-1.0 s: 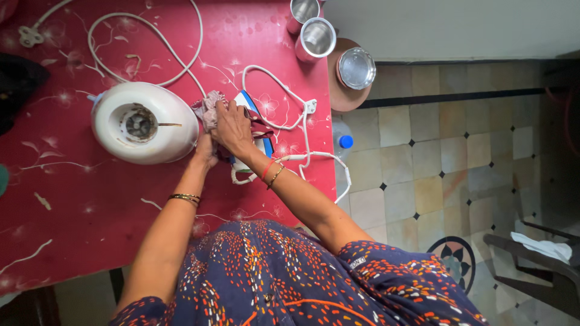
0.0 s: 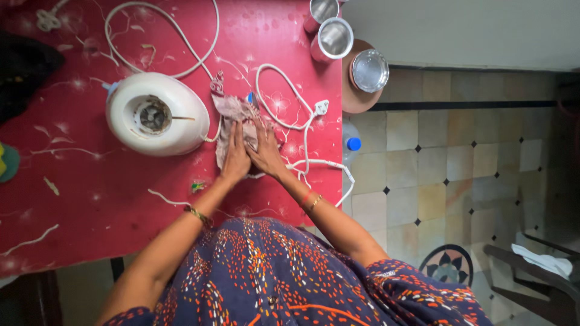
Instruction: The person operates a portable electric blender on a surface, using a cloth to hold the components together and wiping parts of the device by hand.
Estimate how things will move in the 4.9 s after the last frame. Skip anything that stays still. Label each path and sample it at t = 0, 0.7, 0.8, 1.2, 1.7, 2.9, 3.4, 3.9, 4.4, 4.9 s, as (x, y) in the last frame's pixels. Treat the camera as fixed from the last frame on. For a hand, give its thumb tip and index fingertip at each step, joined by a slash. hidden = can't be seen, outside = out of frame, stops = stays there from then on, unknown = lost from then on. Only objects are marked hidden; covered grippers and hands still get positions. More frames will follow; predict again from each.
pink patterned cloth: (236, 122) (236, 123) (240, 116) (232, 115) (236, 119) (267, 101) (265, 118) (248, 113) (245, 121) (270, 127)
white and blue clothes iron: (254, 140) (249, 149) (252, 155) (255, 157) (252, 160) (254, 150) (255, 153) (252, 151) (253, 149) (254, 157)
left hand: (246, 144)/(238, 121) (240, 145)/(232, 124) (239, 140)/(231, 121) (256, 126)/(253, 123) (243, 134)/(230, 123) (255, 127)/(266, 120) (241, 121)/(253, 117) (236, 125)/(241, 120) (238, 115)/(243, 111) (248, 144)/(266, 126)
right hand: (244, 145)/(255, 117) (249, 148)/(254, 127) (249, 143)/(262, 118) (244, 146)/(255, 119) (256, 145)/(259, 126) (256, 148)/(267, 129) (251, 147)/(257, 125) (243, 149)/(250, 126) (258, 136)/(256, 125) (262, 168)/(272, 135)

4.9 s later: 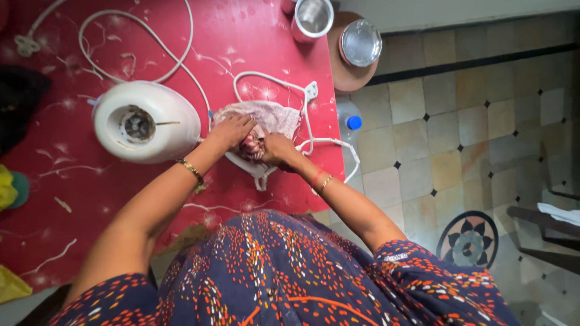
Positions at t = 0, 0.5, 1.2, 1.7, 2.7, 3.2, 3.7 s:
pink patterned cloth: (260, 121) (254, 130) (244, 122) (248, 119) (250, 134) (235, 85) (221, 94)
white and blue clothes iron: (248, 154) (246, 159) (247, 154) (247, 149) (244, 147) (230, 86) (219, 86)
left hand: (241, 141)/(256, 121) (236, 144)/(250, 131) (227, 151)/(224, 112) (217, 119)/(222, 110) (262, 155)/(254, 142) (233, 99)/(225, 94) (218, 114)/(215, 98)
right hand: (259, 164)/(264, 129) (257, 163)/(260, 144) (227, 156)/(230, 110) (232, 138)/(231, 116) (264, 163)/(256, 132) (243, 106)/(245, 91) (236, 118)/(231, 91)

